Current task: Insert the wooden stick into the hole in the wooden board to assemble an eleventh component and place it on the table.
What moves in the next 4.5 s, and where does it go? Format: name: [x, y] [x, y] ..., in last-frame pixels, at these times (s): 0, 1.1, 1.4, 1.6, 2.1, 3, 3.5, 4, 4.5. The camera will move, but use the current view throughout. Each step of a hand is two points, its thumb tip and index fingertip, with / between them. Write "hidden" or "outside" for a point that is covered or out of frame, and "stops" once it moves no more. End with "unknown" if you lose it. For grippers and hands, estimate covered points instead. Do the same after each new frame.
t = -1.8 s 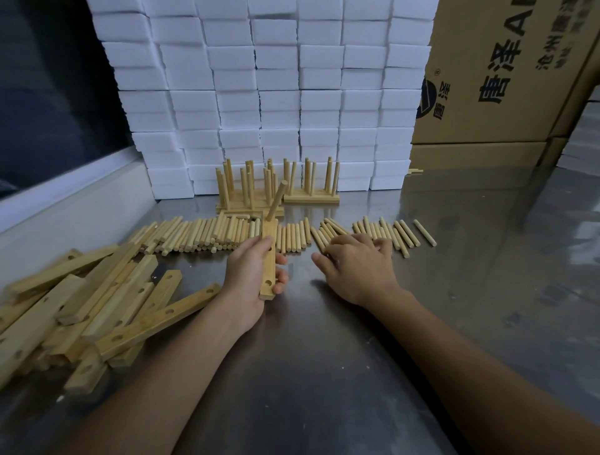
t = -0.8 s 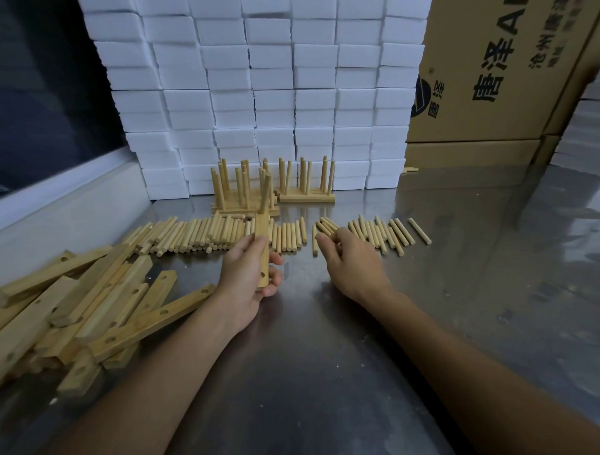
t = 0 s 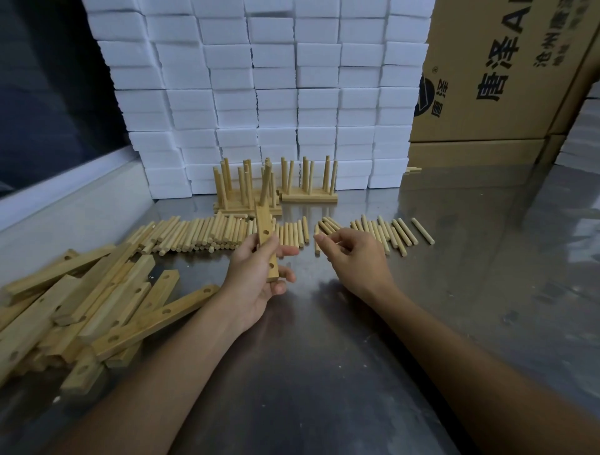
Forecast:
wooden board with holes and one peg already fitted: [267, 242] [287, 231] [291, 233] [292, 234] [294, 237] [276, 236] [270, 244] stops
short round wooden stick: [330, 241] [301, 236] [302, 239] [304, 239] [313, 239] [298, 223] [281, 217] [277, 213] [282, 216]
short round wooden stick: hidden hidden hidden hidden hidden [330, 241] [330, 241] [333, 236] [338, 230]
left hand: [277, 236]/[284, 236] [291, 256]/[303, 247] [293, 256]/[305, 247] [292, 255]/[304, 243] [295, 255]/[307, 250] [284, 253]/[291, 250] [265, 240]/[280, 245] [260, 247]/[278, 247] [261, 249]/[278, 245]
right hand: [318, 231]/[321, 249] [304, 230]/[304, 229] [303, 230]/[306, 230] [302, 230]/[306, 230] [307, 234]/[316, 241] [341, 217]/[340, 216] [341, 248]/[343, 246] [348, 259]/[339, 235] [336, 232]/[330, 209]

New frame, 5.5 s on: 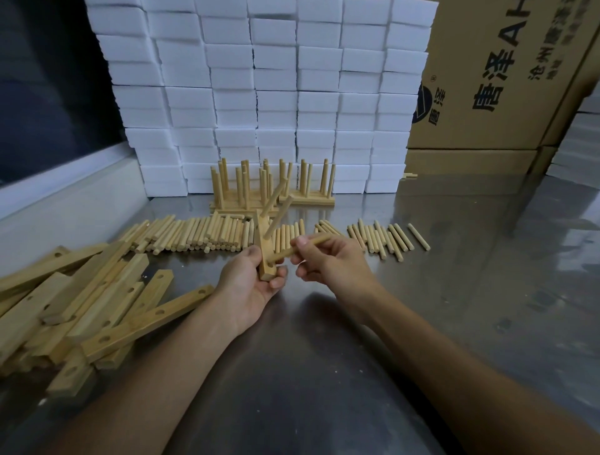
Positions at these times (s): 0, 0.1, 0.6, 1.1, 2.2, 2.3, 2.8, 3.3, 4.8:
wooden board with holes and one peg already fitted: [264, 245] [264, 245] [267, 243] [268, 241] [260, 233] [263, 234] [317, 205] [309, 207] [308, 207]
wooden board with holes: [148, 323] [148, 323] [148, 323] [148, 323] [148, 323] [148, 323] [148, 323] [148, 323] [133, 331]
short round wooden stick: [279, 217] [277, 217] [288, 221] [289, 222] [288, 210] [289, 207] [327, 182] [313, 186] [309, 186]
short round wooden stick: [300, 249] [297, 250] [294, 253] [293, 254] [316, 234] [317, 231] [353, 188] [336, 188] [332, 186]
left hand: [257, 247]/[277, 246] [256, 248]/[277, 248] [259, 250]/[277, 244] [260, 249]/[262, 237] [275, 246]/[286, 240] [279, 245]/[289, 243] [278, 260]/[277, 262] [276, 258]/[275, 257] [242, 281]/[219, 259]
right hand: [298, 240]/[292, 248] [295, 245]/[290, 251] [283, 255]/[283, 257] [282, 256]/[283, 259] [288, 256]/[294, 262] [294, 251]/[300, 261] [343, 209]/[348, 214] [335, 209]/[337, 210] [348, 234]/[343, 237]

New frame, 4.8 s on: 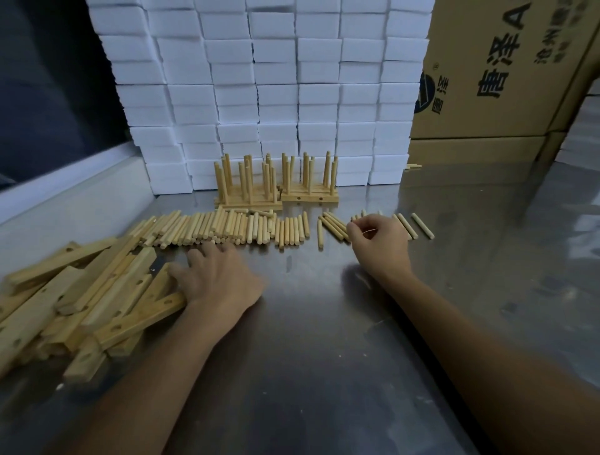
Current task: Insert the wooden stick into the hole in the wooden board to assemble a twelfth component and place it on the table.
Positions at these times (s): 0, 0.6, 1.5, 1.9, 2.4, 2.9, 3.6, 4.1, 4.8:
wooden board with holes: [142, 320] [237, 290] [283, 247] [261, 245] [264, 244] [269, 243] [271, 245] [278, 240] [288, 241]
short round wooden stick: hidden hidden [337, 227] [337, 227] [337, 227] [334, 217] [341, 215] [304, 218] [319, 223]
left hand: [246, 273]/[224, 251] [261, 238]/[262, 223] [278, 236]/[293, 238] [257, 231]/[273, 238] [262, 231]/[277, 238] [267, 232]/[281, 239] [270, 233]/[283, 242] [281, 235]/[276, 213] [292, 242]/[288, 219]
right hand: [351, 224]/[346, 227] [332, 231]/[330, 234] [277, 252]/[281, 226] [321, 239]/[322, 231] [345, 242]/[352, 253] [345, 239]/[343, 237] [324, 229]/[324, 229] [327, 225]/[312, 211] [320, 222]/[321, 225]

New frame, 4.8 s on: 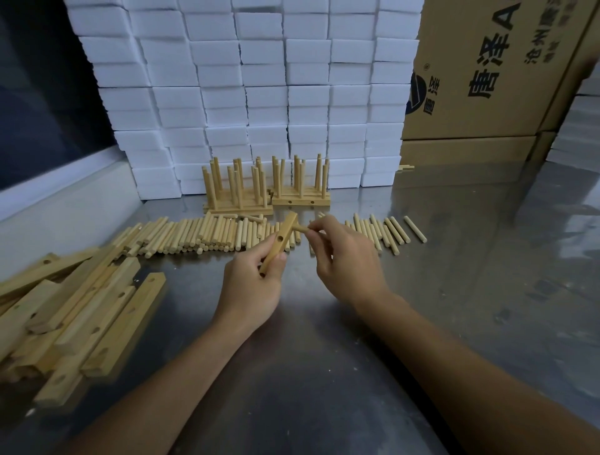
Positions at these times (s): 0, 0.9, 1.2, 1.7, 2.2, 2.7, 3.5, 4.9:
wooden board with holes: [275, 250] [294, 272] [285, 270] [272, 263] [267, 261] [270, 256] [271, 257] [278, 261]
short round wooden stick: [307, 231] [314, 215] [291, 213] [267, 205] [259, 202] [275, 198] [274, 198] [289, 205]
short round wooden stick: hidden hidden hidden [315, 233] [311, 237] [314, 235] [316, 240] [298, 229]
left hand: [280, 250]/[277, 226] [301, 254]/[309, 262] [288, 253]/[296, 262] [274, 245]/[281, 256] [267, 252]/[277, 252] [275, 250]/[283, 248] [276, 250]/[283, 251] [285, 253]/[292, 258]
right hand: [308, 229]/[311, 232] [306, 227]/[303, 222] [302, 237]/[307, 219] [301, 254]/[311, 259] [317, 254]/[316, 249] [315, 232]/[310, 221] [299, 238]/[296, 220] [288, 239]/[285, 243]

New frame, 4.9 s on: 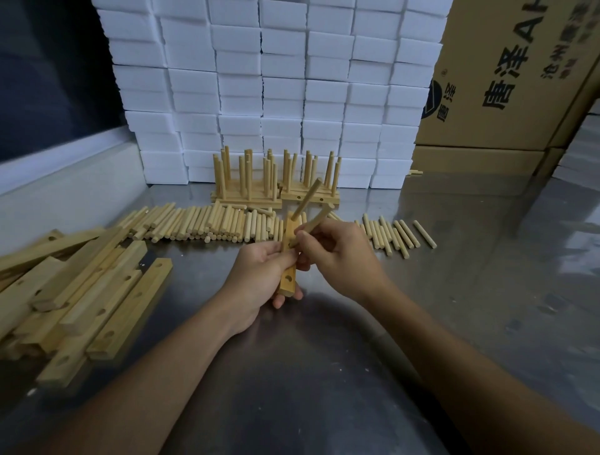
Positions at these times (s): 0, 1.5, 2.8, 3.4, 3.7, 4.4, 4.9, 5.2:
wooden board with holes: [290, 255] [280, 248] [278, 246] [278, 245] [278, 245] [278, 244] [277, 244] [267, 247]
short round wooden stick: [307, 199] [287, 191] [275, 188] [275, 189] [275, 188] [274, 189] [273, 188] [272, 184]
short round wooden stick: [313, 224] [292, 215] [283, 210] [284, 209] [284, 209] [284, 209] [283, 208] [272, 210]
short round wooden stick: [323, 233] [323, 233] [329, 253] [330, 237] [323, 232] [348, 220] [320, 216] [302, 243]
left hand: [297, 248]/[304, 254] [286, 241]/[293, 245] [284, 241]/[293, 241] [284, 240]/[291, 240] [284, 241]/[291, 240] [285, 239]/[291, 239] [283, 239]/[290, 239] [270, 239]/[277, 240]
right hand: [303, 233]/[298, 238] [332, 240]/[337, 230] [339, 259]/[338, 254] [315, 231]/[316, 241] [323, 235]/[314, 232] [340, 225]/[337, 218] [325, 234]/[321, 218] [306, 243]/[301, 243]

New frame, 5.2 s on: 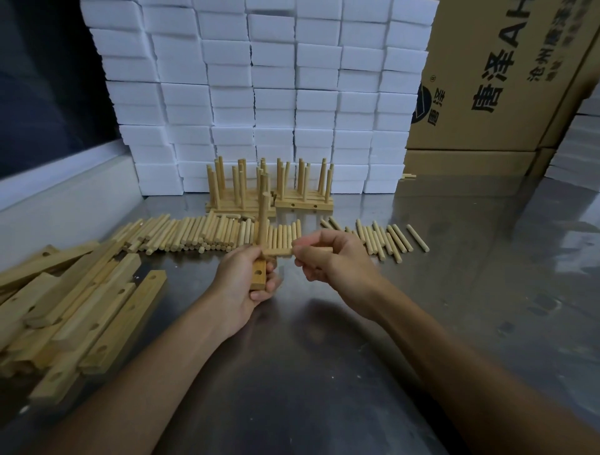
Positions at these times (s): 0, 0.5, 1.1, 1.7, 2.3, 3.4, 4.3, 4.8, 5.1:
wooden board with holes: [260, 256] [258, 255] [257, 250] [259, 248] [261, 249] [312, 222] [303, 208] stops
short round wooden stick: [262, 194] [257, 195] [263, 200] [271, 199] [271, 197] [290, 182] [282, 186] stops
short round wooden stick: [263, 220] [261, 223] [271, 226] [280, 228] [281, 227] [320, 193] [306, 186] stops
short round wooden stick: [292, 251] [288, 263] [276, 266] hidden hidden [353, 204] [329, 187] stops
left hand: [263, 248]/[270, 249] [262, 246]/[273, 244] [265, 256]/[271, 244] [262, 256]/[266, 237] [264, 252]/[276, 244] [265, 247]/[271, 242] [276, 262]/[279, 262] [275, 262]/[277, 262] [268, 262]/[271, 268]
right hand: [297, 252]/[293, 252] [276, 268]/[272, 264] [261, 264]/[270, 263] [261, 252]/[277, 263] [266, 255]/[285, 270] [344, 229]/[340, 231] [332, 210]/[332, 210] [336, 204]/[335, 208] [341, 209]/[339, 220]

